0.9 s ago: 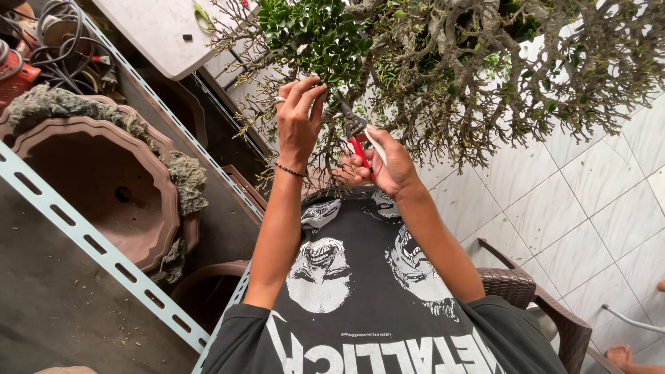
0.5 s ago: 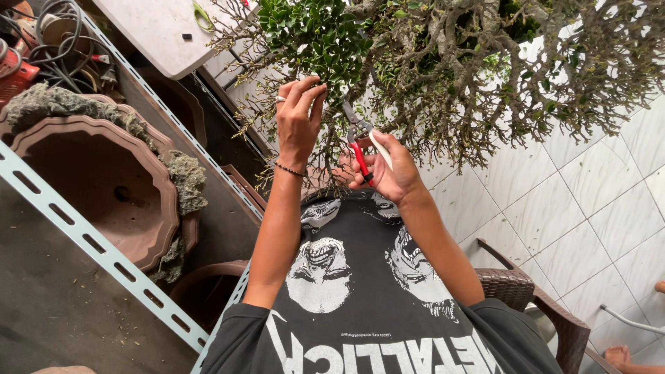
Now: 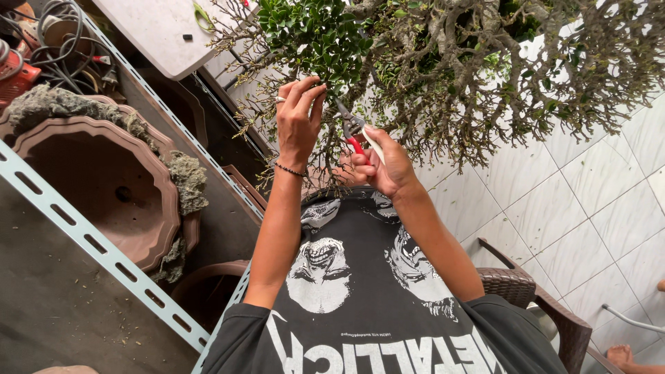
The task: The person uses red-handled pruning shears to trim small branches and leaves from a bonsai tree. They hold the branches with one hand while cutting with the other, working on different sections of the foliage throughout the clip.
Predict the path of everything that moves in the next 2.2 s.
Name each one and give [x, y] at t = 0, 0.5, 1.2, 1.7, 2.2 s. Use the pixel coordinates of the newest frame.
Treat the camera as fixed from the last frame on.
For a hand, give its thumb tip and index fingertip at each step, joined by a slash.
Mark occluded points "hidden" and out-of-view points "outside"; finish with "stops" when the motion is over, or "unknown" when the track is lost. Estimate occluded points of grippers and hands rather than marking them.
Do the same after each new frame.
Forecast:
left hand: [323, 93]/[325, 85] [320, 90]/[323, 80] [314, 89]/[319, 86] [323, 93]/[324, 78] [320, 87]/[324, 72]

